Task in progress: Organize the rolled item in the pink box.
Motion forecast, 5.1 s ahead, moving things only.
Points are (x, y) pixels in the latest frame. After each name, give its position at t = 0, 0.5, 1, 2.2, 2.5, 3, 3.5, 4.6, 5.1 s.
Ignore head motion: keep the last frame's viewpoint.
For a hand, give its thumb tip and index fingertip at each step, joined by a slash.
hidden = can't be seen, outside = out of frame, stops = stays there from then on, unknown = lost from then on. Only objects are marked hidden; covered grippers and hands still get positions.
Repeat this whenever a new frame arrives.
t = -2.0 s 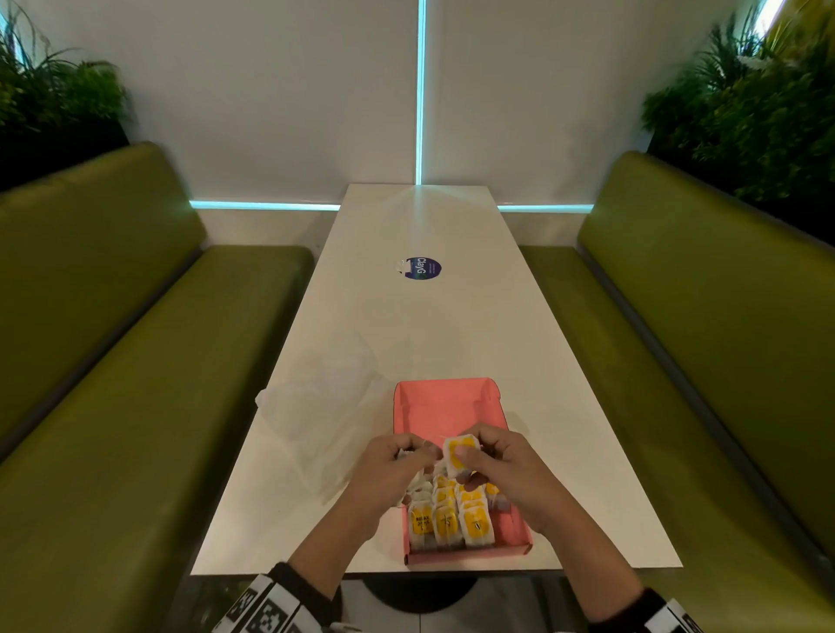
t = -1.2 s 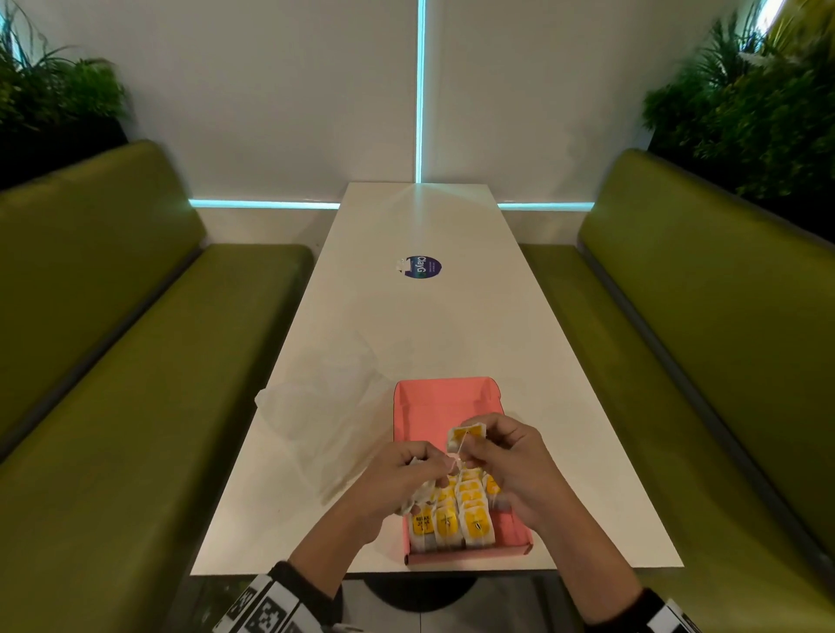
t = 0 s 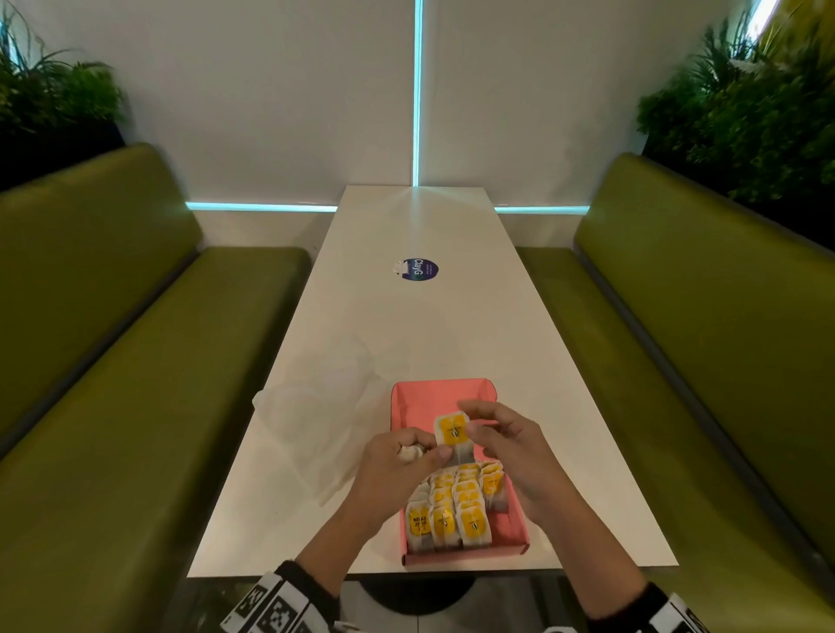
tea bag with yellow tag: (454, 435) (465, 443) (506, 476) (496, 505) (497, 509) (493, 498) stops
left hand: (449, 445)/(446, 451) (460, 452)/(455, 457) (461, 517)/(461, 511) (460, 540)/(464, 530) (460, 540)/(464, 530) (459, 540)/(463, 531) (460, 541)/(460, 531) (459, 474)/(448, 460) (421, 460)/(409, 467)
right hand: (464, 426)/(457, 406) (459, 455)/(461, 438) (496, 474)/(505, 471) (493, 494)/(490, 479) (496, 494)/(496, 475) (499, 475)/(500, 468) (498, 508)/(494, 507) (447, 465)/(448, 455) (472, 449)/(477, 450)

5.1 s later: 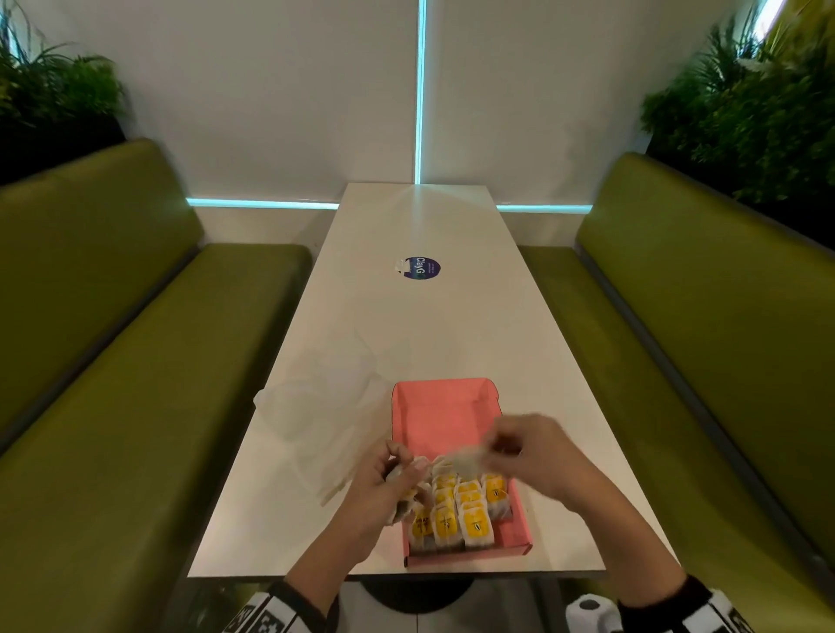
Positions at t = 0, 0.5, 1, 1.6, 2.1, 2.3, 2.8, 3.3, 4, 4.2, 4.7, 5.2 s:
tea bag with yellow tag: (461, 462) (465, 467) (470, 477) (466, 472) (448, 451) (446, 446) (452, 449) (455, 444) (444, 434) (442, 430) (454, 435) (462, 441)
left hand: (424, 461)/(412, 467) (454, 465)/(460, 445) (460, 475)/(458, 494) (457, 468)/(455, 467) (443, 449)/(439, 466) (440, 444)/(438, 459) (452, 453)/(449, 443) (457, 447)/(453, 437) (433, 433)/(436, 435) (438, 419)/(432, 432) (451, 422)/(443, 432) (475, 469)/(471, 461)
right hand: (476, 451)/(481, 452) (463, 458)/(477, 460) (482, 468)/(452, 451) (460, 475)/(468, 446) (442, 488)/(456, 472) (454, 469)/(454, 473) (453, 460)/(454, 453) (446, 468)/(432, 458) (450, 449)/(453, 457) (446, 456)/(455, 469) (459, 431)/(455, 434) (468, 430)/(474, 436)

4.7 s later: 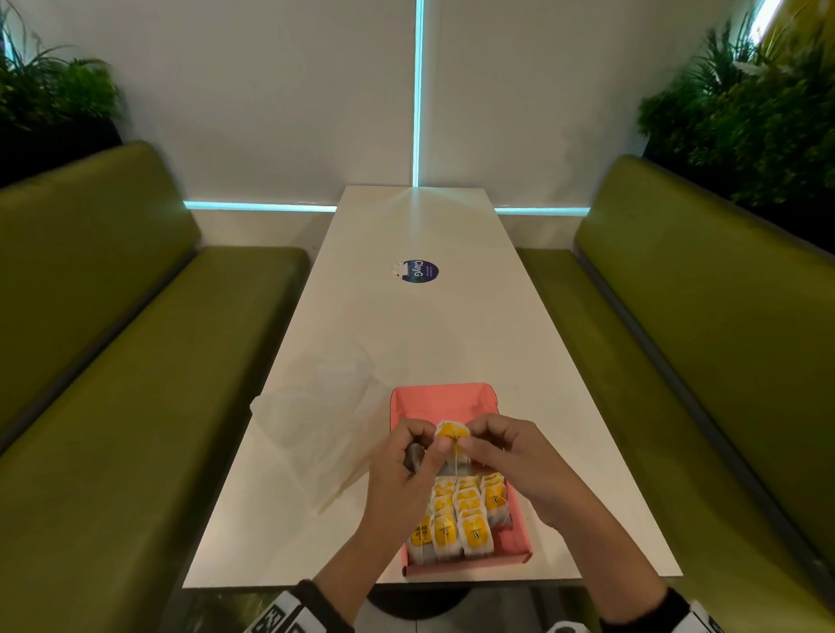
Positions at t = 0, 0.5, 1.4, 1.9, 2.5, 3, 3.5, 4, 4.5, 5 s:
tea bag with yellow tag: (453, 444) (461, 449) (500, 473) (500, 524) (499, 513) stops
tea bag with yellow tag: hidden hidden hidden hidden hidden hidden hidden (433, 477) (442, 465) (463, 502)
left hand: (449, 430)/(442, 440) (474, 477)/(471, 469) (464, 521)/(457, 478) (458, 552)/(458, 539) (456, 554)/(456, 543) (457, 555)/(455, 544) (462, 543)/(444, 474) (471, 515)/(444, 435) (449, 472)/(448, 449) (432, 448)/(434, 425)
right hand: (458, 439)/(454, 442) (467, 438)/(473, 444) (497, 477)/(499, 479) (504, 502)/(489, 498) (501, 481)/(501, 468) (497, 513)/(483, 514) (504, 500)/(493, 503) (440, 477)/(443, 480) (449, 460)/(452, 461) (460, 479)/(468, 483)

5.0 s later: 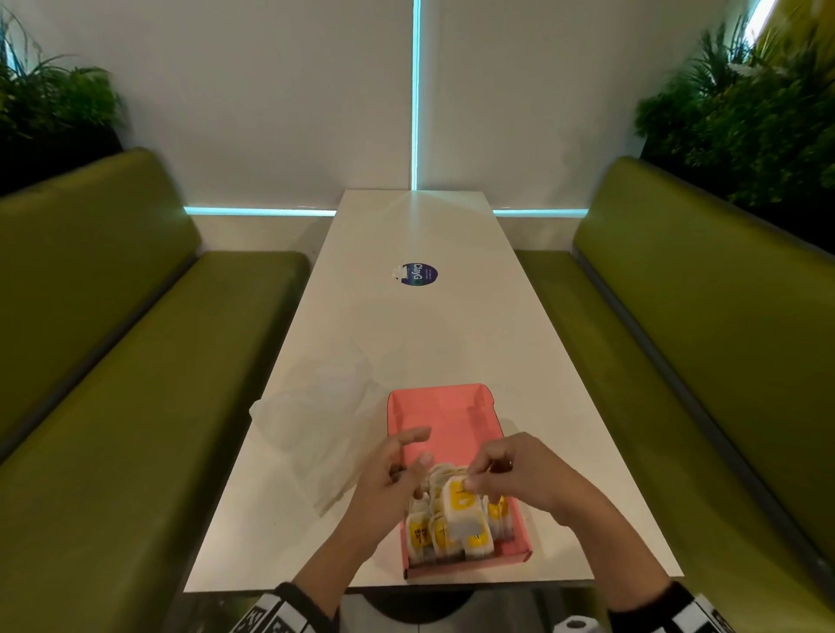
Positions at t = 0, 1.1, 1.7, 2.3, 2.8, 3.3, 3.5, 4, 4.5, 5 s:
tea bag with yellow tag: (462, 504) (465, 442) (466, 441) (459, 443) (474, 450) (502, 467) (513, 475) (508, 509) (499, 534) (498, 525)
left hand: (431, 450)/(433, 427) (444, 461)/(450, 464) (458, 474)/(456, 474) (455, 463)/(449, 438) (465, 480)/(460, 471) (470, 545)/(470, 524) (464, 559)/(468, 534) (461, 555)/(469, 543) stops
right hand: (458, 481)/(466, 484) (470, 451)/(465, 454) (465, 450)/(463, 448) (461, 452)/(459, 452) (474, 451)/(475, 447) (504, 478)/(504, 463) (503, 501)/(499, 469) (499, 514)/(502, 504) (524, 515)/(506, 514) (501, 495)/(493, 471)

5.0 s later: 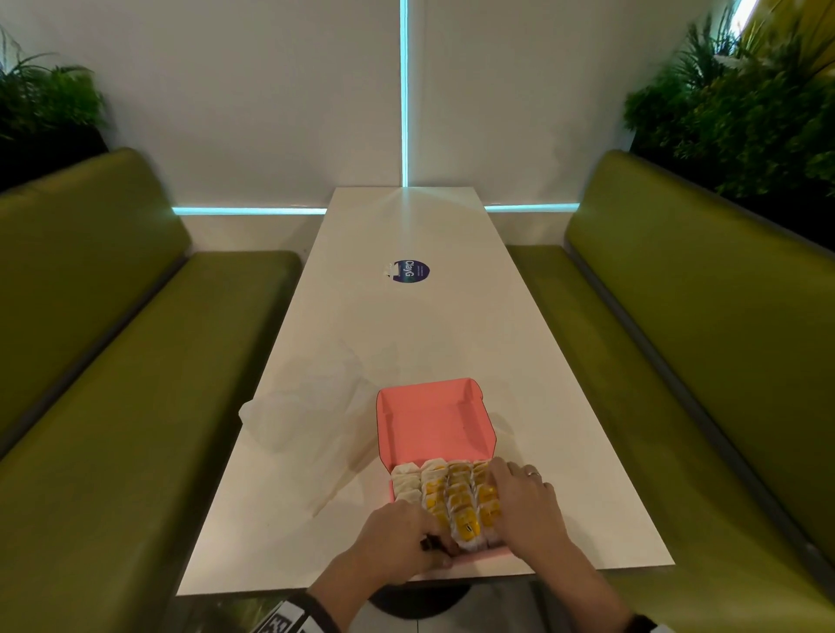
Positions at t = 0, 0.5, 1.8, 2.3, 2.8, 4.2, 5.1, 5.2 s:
tea bag with yellow tag: hidden hidden (431, 476) (444, 446) (447, 471) (446, 464) (435, 451) (439, 452)
left hand: (456, 548)/(462, 536) (454, 548)/(462, 537) (428, 512)/(438, 444) (410, 440)/(436, 438) (446, 465)/(448, 463) (436, 462)/(441, 471) (424, 445)/(431, 443) (425, 448)/(434, 443)
right hand: (494, 489)/(486, 465) (491, 510)/(483, 509) (445, 484)/(427, 450) (454, 451)/(455, 452) (445, 467)/(441, 447) (436, 493)/(457, 475) (447, 464)/(441, 492) (442, 467)/(438, 476)

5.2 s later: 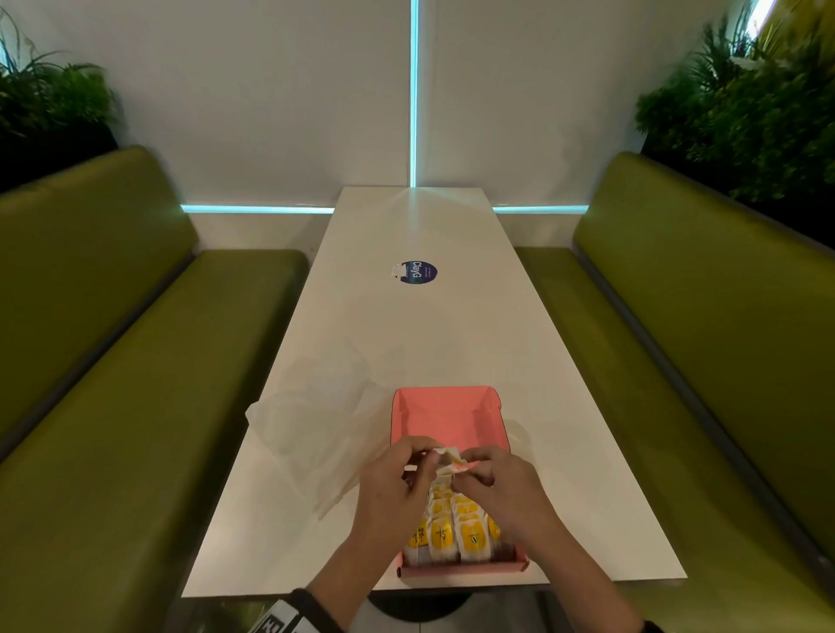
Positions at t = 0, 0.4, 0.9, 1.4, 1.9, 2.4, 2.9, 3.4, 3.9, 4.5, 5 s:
tea bag with yellow tag: (449, 458) (457, 458) (452, 462) (456, 464) (459, 470) (457, 463) (493, 435) (527, 479) (514, 542) (512, 550) (504, 541)
left hand: (434, 454)/(444, 450) (443, 461)/(450, 452) (437, 451)/(441, 451) (441, 455)/(444, 456) (446, 456)/(449, 459) (443, 454)/(450, 457) (462, 496)/(454, 466) (494, 532)/(487, 515) (494, 534)/(486, 512) (492, 524)/(481, 505) (483, 519)/(479, 496)
right hand: (452, 474)/(447, 482) (452, 467)/(446, 455) (447, 480)/(462, 478) (448, 483)/(461, 476) (439, 496)/(463, 476) (457, 458)/(467, 463) (486, 432)/(503, 439) (514, 479)/(520, 486) (498, 536)/(515, 545) (498, 541)/(499, 531) (497, 529)/(493, 520)

